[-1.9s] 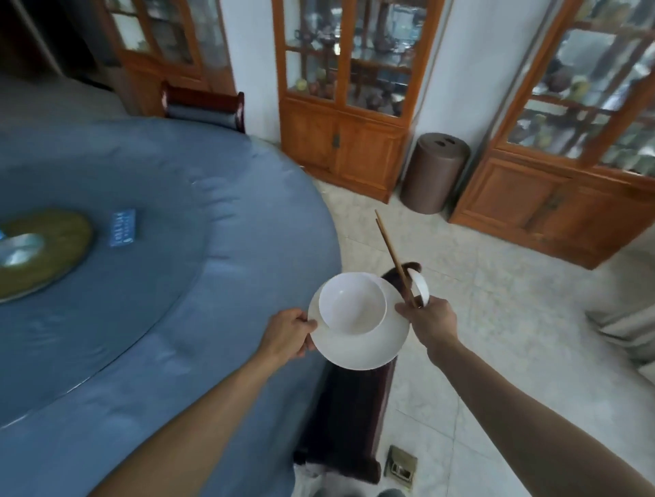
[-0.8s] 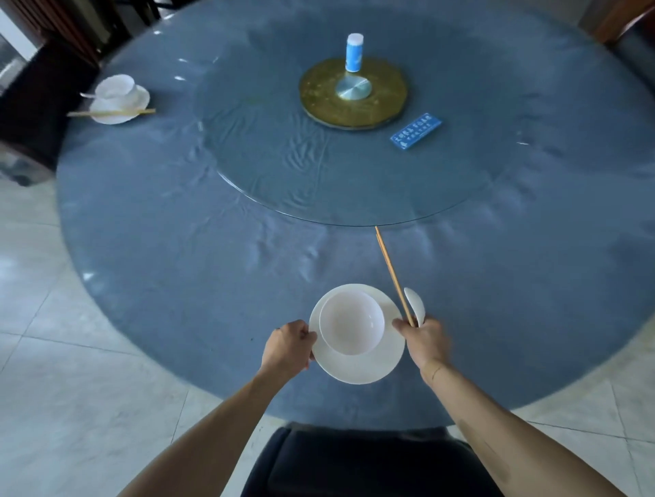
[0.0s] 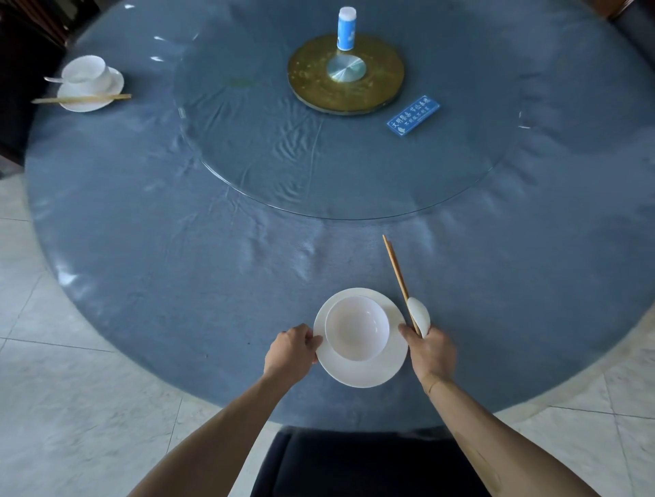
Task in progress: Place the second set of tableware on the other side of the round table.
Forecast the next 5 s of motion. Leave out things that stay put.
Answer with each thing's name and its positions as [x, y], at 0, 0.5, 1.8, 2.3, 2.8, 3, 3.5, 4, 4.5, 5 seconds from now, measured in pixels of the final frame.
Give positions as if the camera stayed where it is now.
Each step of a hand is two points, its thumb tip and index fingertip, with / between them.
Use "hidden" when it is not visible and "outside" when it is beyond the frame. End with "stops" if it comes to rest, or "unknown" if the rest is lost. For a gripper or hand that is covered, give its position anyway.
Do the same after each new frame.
white ceramic spoon: [420, 317] [398, 346] [361, 337] [359, 341] [364, 346] stops
pair of wooden chopsticks: [403, 289] [403, 308] [387, 317] [388, 307] [425, 323] [404, 340] [396, 342] [389, 345] stops
left hand: [316, 337]/[311, 346] [366, 378]/[361, 391] [377, 358]/[386, 371] [370, 354]/[382, 372] [353, 378]/[368, 401] [405, 395]/[407, 415] [399, 389]/[402, 391] [394, 389]/[395, 407] stops
right hand: [406, 322]/[412, 337] [401, 357]/[414, 364] [393, 356]/[398, 360] [391, 344]/[399, 355] [425, 364]/[428, 374] [416, 378]/[413, 394] [398, 376]/[390, 387] [386, 373]/[395, 381] [386, 366]/[395, 372] [390, 374]/[396, 374]

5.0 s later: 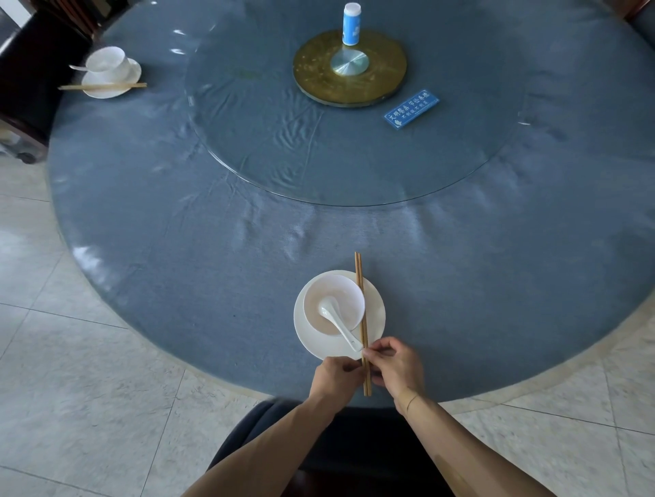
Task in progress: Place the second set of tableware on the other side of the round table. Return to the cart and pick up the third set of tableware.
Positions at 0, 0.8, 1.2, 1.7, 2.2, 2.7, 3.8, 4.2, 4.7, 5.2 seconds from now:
pair of wooden chopsticks: [363, 323] [365, 337] [365, 337] [365, 337] hidden hidden hidden hidden hidden hidden
left hand: [365, 367]/[364, 380] [334, 366]/[336, 378] [219, 358]/[224, 355] outside outside outside outside outside outside outside
right hand: [365, 352]/[370, 352] [387, 328]/[389, 331] [281, 311]/[284, 307] outside outside outside outside outside outside outside

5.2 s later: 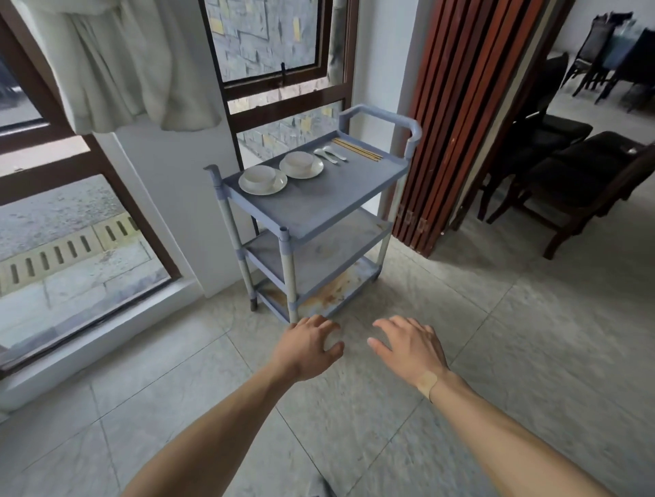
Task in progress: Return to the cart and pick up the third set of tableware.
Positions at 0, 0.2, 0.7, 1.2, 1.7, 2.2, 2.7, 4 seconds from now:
white plate: [263, 182] [263, 182] [263, 182] [263, 182] [263, 182] [263, 182] [265, 181] [298, 169]
white bowl: [260, 177] [260, 177] [260, 177] [260, 177] [260, 177] [260, 177] [259, 179] [292, 167]
left hand: [342, 336]/[337, 321] [337, 296]/[335, 284] [354, 229]/[350, 224] [343, 194]/[338, 193] [298, 185]/[293, 186] [265, 190]/[263, 197] [258, 193]/[256, 197] [289, 185]/[281, 178]
right hand: [370, 330]/[373, 316] [364, 290]/[368, 280] [377, 224]/[379, 220] [365, 183]/[364, 180] [307, 173]/[305, 172] [285, 177]/[292, 182] [283, 186]/[286, 189] [315, 175]/[315, 176]

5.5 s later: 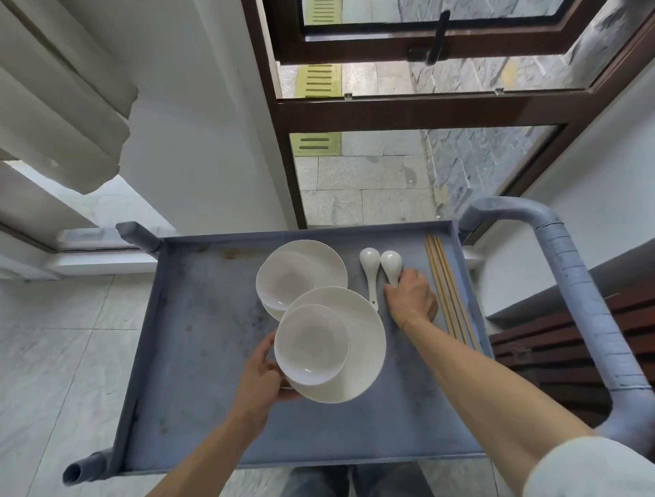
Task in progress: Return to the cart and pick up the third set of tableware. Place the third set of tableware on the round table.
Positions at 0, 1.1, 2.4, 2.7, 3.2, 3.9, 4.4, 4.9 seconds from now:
white plate: [334, 345] [333, 341] [301, 340] [272, 386] outside outside hidden hidden
white bowl: [311, 344] [309, 337] [274, 339] [242, 392] outside hidden hidden hidden
white ceramic spoon: [392, 268] [432, 279] [379, 280] [337, 299] [166, 425] outside hidden hidden
pair of wooden chopsticks: [450, 292] [445, 276] [375, 311] [340, 332] [184, 461] outside hidden hidden
left hand: [284, 380]/[291, 332] [285, 364]/[294, 319] [246, 381]/[249, 336] [220, 441]/[208, 401] outside unknown
right hand: [388, 281]/[402, 281] [444, 295]/[450, 300] [348, 310]/[352, 311] [311, 343]/[315, 342] [170, 489]/[179, 487] outside unknown

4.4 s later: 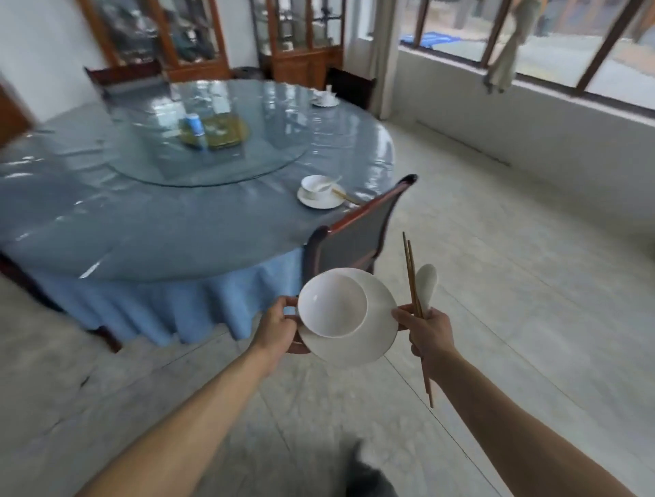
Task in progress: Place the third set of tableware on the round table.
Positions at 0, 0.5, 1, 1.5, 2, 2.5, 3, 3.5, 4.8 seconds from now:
white plate: [350, 318] [244, 270] [135, 267] [15, 291] outside outside outside outside [23, 170]
white bowl: [333, 304] [223, 265] [107, 267] outside outside outside outside outside [19, 159]
white ceramic spoon: [426, 287] [293, 220] [172, 207] [59, 227] outside outside outside outside [31, 161]
pair of wooden chopsticks: [418, 310] [293, 240] [180, 226] [70, 245] outside outside outside outside [20, 170]
left hand: [296, 322]/[303, 306] [196, 289]/[196, 275] [88, 299]/[85, 285] outside outside outside outside outside [0, 156]/[6, 151]
right hand: [395, 314]/[398, 317] [274, 248]/[277, 249] [168, 239]/[170, 237] [51, 260]/[54, 259] outside outside outside outside [19, 169]/[18, 171]

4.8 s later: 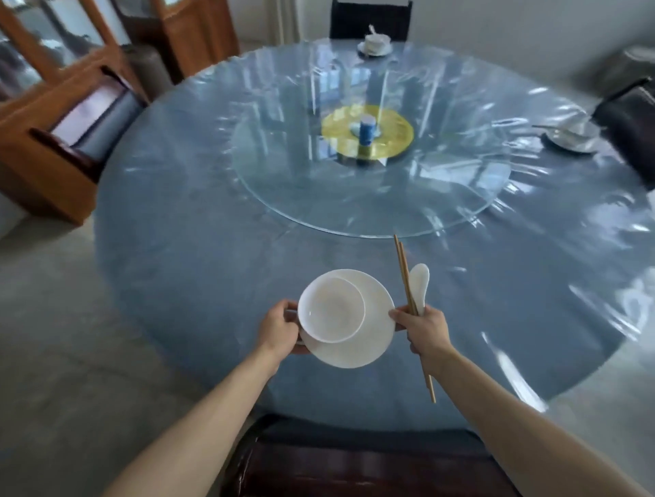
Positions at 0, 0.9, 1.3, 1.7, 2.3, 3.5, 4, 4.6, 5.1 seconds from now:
white plate: [348, 319] [356, 332] [357, 331] [358, 322] stops
white bowl: [332, 308] [344, 323] [344, 321] [346, 312] stops
white ceramic spoon: [419, 287] [416, 310] [421, 310] [390, 308] [354, 327] stops
pair of wooden chopsticks: [413, 312] [412, 328] [420, 329] [391, 328] [383, 336] [387, 319] [412, 337] [380, 337] [379, 331]
left hand: [288, 328]/[304, 313] [310, 327]/[324, 314] [313, 323]/[315, 312] [363, 334]/[364, 327] [360, 337]/[358, 338] [364, 344]/[370, 346] [371, 367]/[369, 379] [384, 382]/[382, 392] [380, 379]/[377, 381]
right hand: [394, 314]/[397, 317] [396, 326]/[397, 330] [411, 325]/[411, 339] [382, 326]/[381, 340] [364, 351]/[375, 351] [365, 330]/[369, 336] [407, 330]/[395, 339] [381, 347]/[374, 362] [380, 362]/[378, 370]

